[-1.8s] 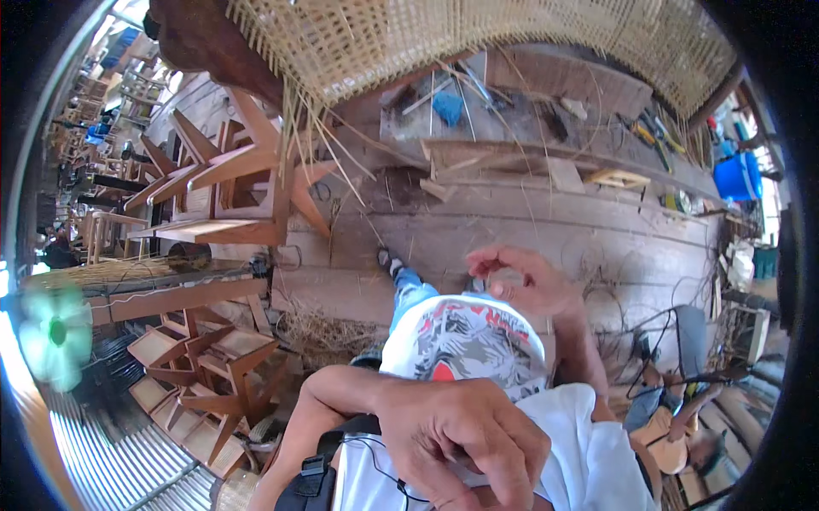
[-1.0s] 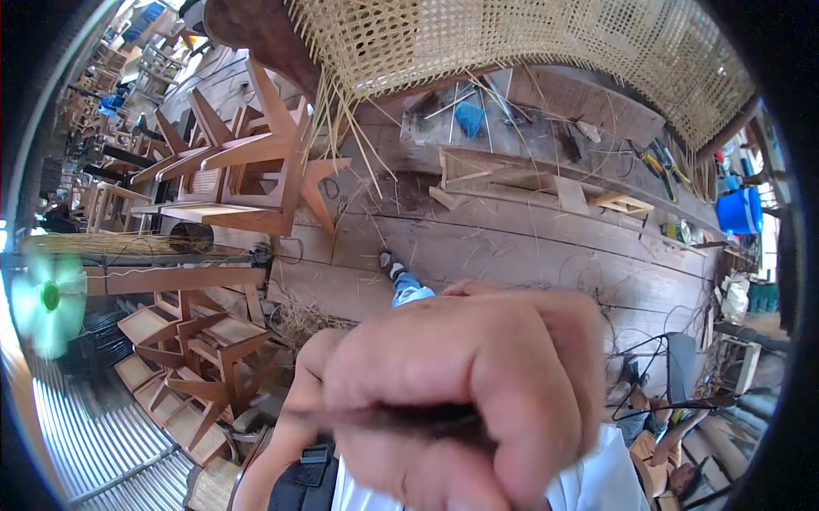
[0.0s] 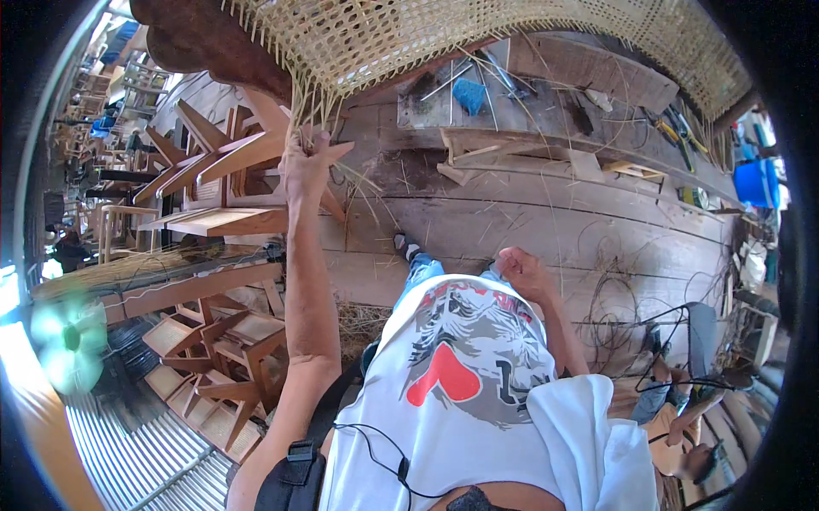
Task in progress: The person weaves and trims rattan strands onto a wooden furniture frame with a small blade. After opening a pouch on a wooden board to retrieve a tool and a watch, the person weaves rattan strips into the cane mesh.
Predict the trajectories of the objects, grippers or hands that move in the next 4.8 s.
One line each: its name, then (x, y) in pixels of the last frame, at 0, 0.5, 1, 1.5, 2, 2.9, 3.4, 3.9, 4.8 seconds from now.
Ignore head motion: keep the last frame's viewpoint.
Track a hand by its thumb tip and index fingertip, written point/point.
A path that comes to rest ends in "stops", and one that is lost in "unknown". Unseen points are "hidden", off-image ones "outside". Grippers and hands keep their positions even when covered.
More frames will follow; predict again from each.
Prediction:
long loose rattan strand: hidden hidden hidden hidden hidden (321, 214) (334, 230) (324, 236) (336, 231)
left hand: (329, 130)/(300, 121) (308, 240)/(299, 241) (405, 112)/(390, 102) (321, 103)/(310, 103) (313, 104)/(310, 98) (336, 294)/(340, 296) (373, 350)/(376, 359) (361, 350)/(361, 364) (368, 375)/(360, 380)
right hand: (496, 264)/(502, 257) (499, 266)/(505, 259) (495, 262)/(503, 254) (494, 282)/(501, 273) (494, 268)/(500, 259) (495, 269)/(501, 260) (507, 274)/(513, 266) (506, 274)/(512, 265) (512, 277)/(518, 270)

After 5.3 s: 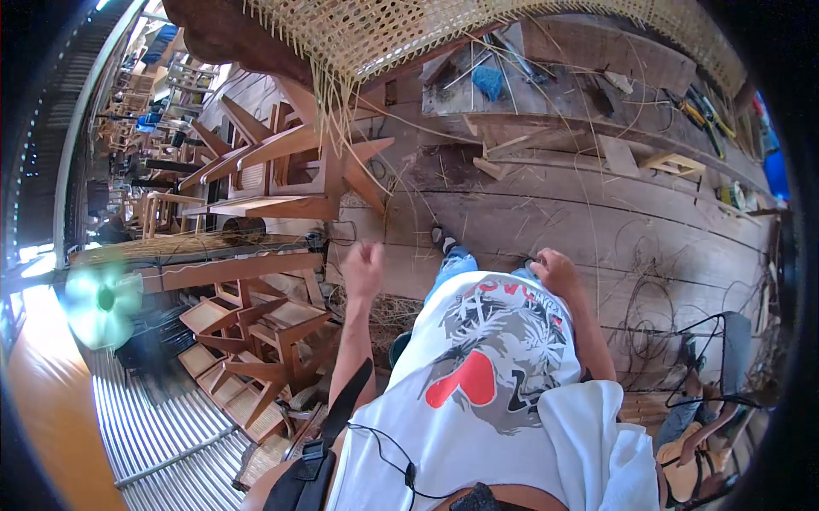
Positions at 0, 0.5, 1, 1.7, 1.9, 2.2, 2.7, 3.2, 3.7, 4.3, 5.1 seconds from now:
long loose rattan strand: (388, 204) (386, 132) hidden hidden hidden hidden (331, 88) (356, 120) (389, 149) (305, 119) (324, 132)
left hand: (379, 244)/(375, 252) (332, 84)/(328, 97) (402, 287)/(397, 289) (322, 76)/(318, 75) (326, 77)/(323, 71) (324, 82)/(326, 82) (318, 92)/(320, 96) (317, 92)/(319, 95) (318, 95)/(321, 101) (326, 151)/(326, 139) (304, 151)/(300, 147)
right hand: (533, 267)/(540, 259) (524, 272)/(532, 266) (516, 259)/(524, 254) (330, 115)/(335, 103) (289, 133)/(292, 111) (330, 93)/(342, 83) (330, 96)/(326, 103) (332, 97)/(331, 99) (354, 91)/(356, 83) (292, 141)/(298, 130) (325, 155)/(331, 148)

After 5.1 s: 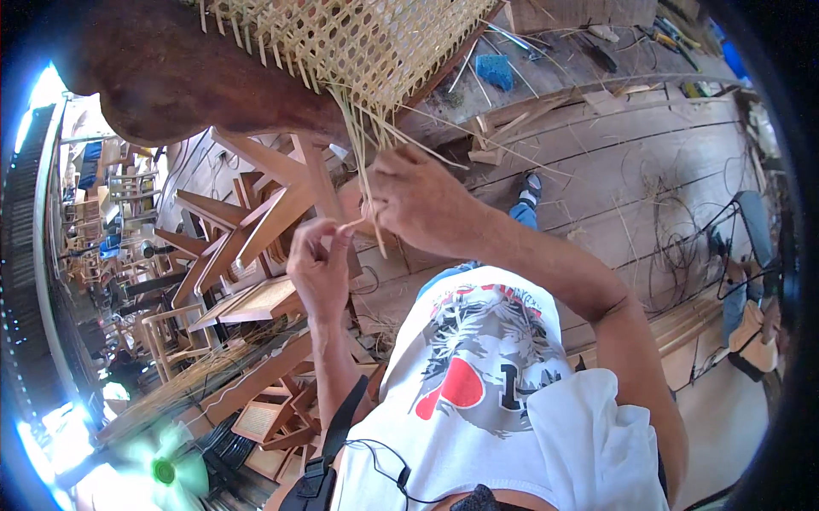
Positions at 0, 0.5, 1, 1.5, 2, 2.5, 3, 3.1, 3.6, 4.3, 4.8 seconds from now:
small metal blade: hidden (306, 154) (307, 156) (283, 175) (285, 155) (288, 157) (306, 145) (303, 142) (305, 138) (306, 156) (322, 139)
long loose rattan strand: (362, 192) (391, 183) (384, 193) (316, 201) (297, 169) (389, 194) (417, 121) (379, 211) (370, 235) (417, 235) (372, 253)
left hand: (344, 226)/(334, 222) (343, 138)/(336, 143) (344, 123)/(326, 116) (324, 126)/(312, 127) (324, 105)/(303, 105) (329, 119)/(313, 121) (346, 103)/(335, 106) (336, 101)/(329, 104) (336, 103)/(345, 100) (338, 126)/(345, 131) (370, 111)/(373, 109)
right hand: (382, 223)/(384, 210) (360, 217)/(363, 212) (334, 228)/(328, 218) (391, 255)/(384, 250) (414, 178)/(403, 157) (392, 247)/(376, 234) (437, 215)/(442, 198) (410, 241)/(412, 235) (397, 281)/(386, 275) (436, 273)/(423, 263) (410, 295)/(392, 290)

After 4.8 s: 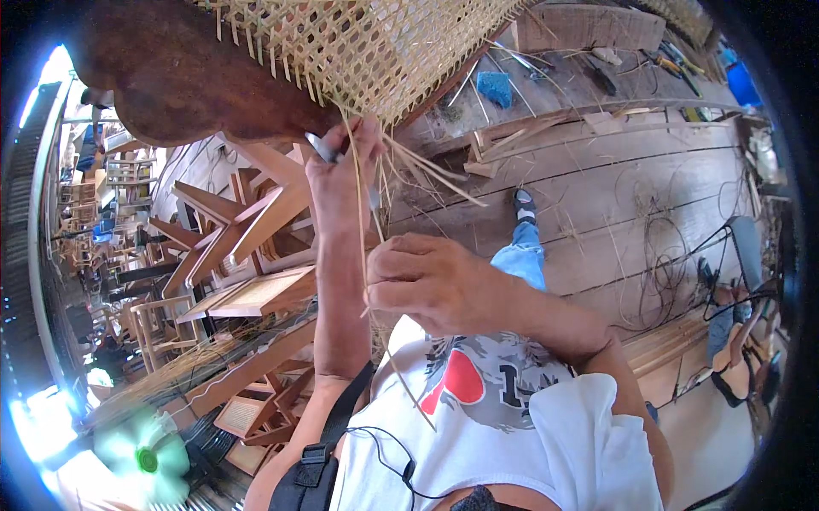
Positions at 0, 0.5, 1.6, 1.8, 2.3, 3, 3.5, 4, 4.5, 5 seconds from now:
small metal blade: (322, 148) (317, 140) (317, 180) (307, 182) (312, 191) (320, 176) (306, 182) (295, 215) (305, 224) (383, 231)
long loose rattan strand: (363, 262) (416, 226) (412, 177) (415, 180) (429, 173) (436, 168) (440, 180) (431, 180) (430, 185) (420, 184)
short rattan strand: hidden hidden (334, 130) (331, 130) (331, 135) (336, 133) (324, 135) (322, 154) (328, 159) (380, 151)
left hand: (370, 125)/(374, 122) (339, 126)/(342, 126) (337, 149)/(347, 160) (331, 152)/(341, 165) (334, 156)/(341, 168) (340, 150)/(347, 181) (323, 157)/(332, 178) (314, 188)/(323, 205) (334, 200)/(337, 219) (418, 204)/(411, 215)
right hand: (396, 303)/(380, 298) (390, 292)/(363, 279) (348, 120)/(351, 111) (349, 117)/(353, 116) (358, 123)/(360, 110) (356, 98)/(372, 105) (354, 99)/(373, 108) (377, 135)/(363, 135) (382, 142)/(363, 127) (361, 122)/(350, 106)

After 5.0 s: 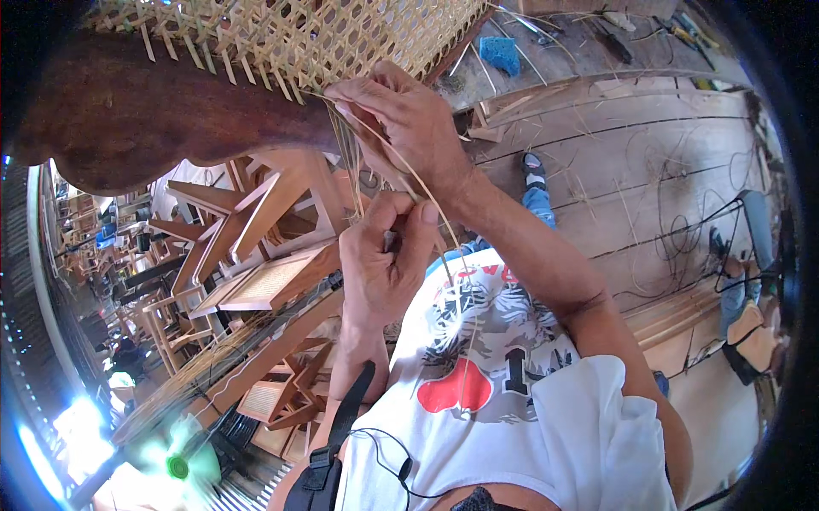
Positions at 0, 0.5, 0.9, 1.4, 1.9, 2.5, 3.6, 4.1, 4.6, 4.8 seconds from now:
small metal blade: (389, 240) (372, 247) (329, 264) (318, 252) (328, 157) (321, 169) (314, 171) stops
long loose rattan strand: (429, 194) (429, 195) (438, 175) (531, 219) stops
short rattan strand: (377, 147) (381, 156) (351, 168) (348, 160) (333, 115) (320, 130) (312, 130) stops
left hand: (426, 208)/(420, 218) (412, 209)/(414, 223) (364, 233)/(368, 242) (339, 226)/(343, 227) (331, 162)/(336, 164) (322, 163)/(328, 162) (317, 162)/(326, 160) stops
right hand: (352, 111)/(336, 95) (338, 94)/(324, 95) (346, 93)/(332, 98) (348, 73)/(368, 61) (347, 81)/(368, 79) (412, 61)/(415, 55) (423, 91)/(428, 88) (422, 99)/(421, 93) (418, 87)/(424, 82) (418, 88)/(424, 82)

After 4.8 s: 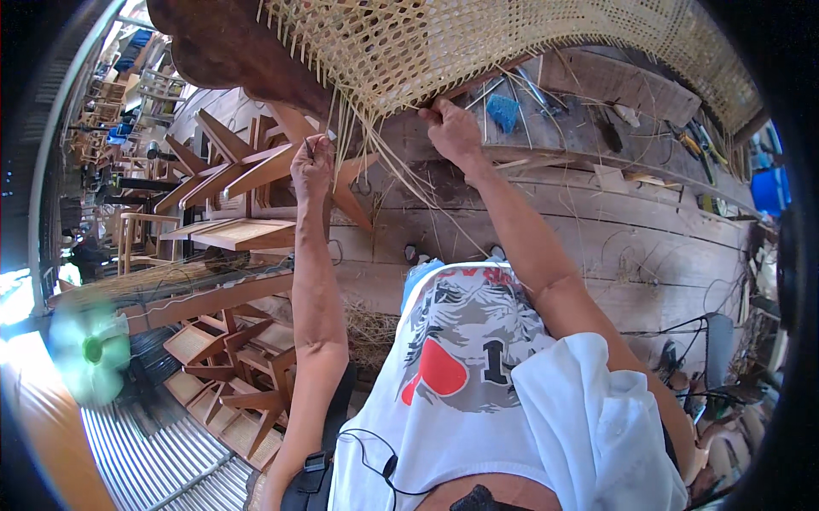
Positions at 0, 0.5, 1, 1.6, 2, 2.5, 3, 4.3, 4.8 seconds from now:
small metal blade: (317, 143) (320, 143) (327, 137) (330, 135) (329, 135) (311, 172) hidden (437, 131) (432, 138)
short rattan strand: (331, 112) (330, 112) (344, 106) (346, 103) (346, 104) (334, 125) (333, 141) hidden hidden
left hand: (324, 136)/(330, 140) (324, 136)/(330, 140) (328, 134)/(333, 136) (328, 132)/(336, 137) (328, 133)/(336, 137) (327, 166)/(326, 161) (335, 224)/(327, 229) (425, 141)/(428, 123) (413, 142)/(409, 133)
right hand: (422, 114)/(429, 112) (423, 114)/(431, 114) (424, 109)/(433, 108) (425, 108)/(439, 109) (429, 110)/(441, 110) (426, 118)/(435, 116) (421, 125)/(434, 125) (433, 136)/(443, 136) (426, 146)/(433, 149)

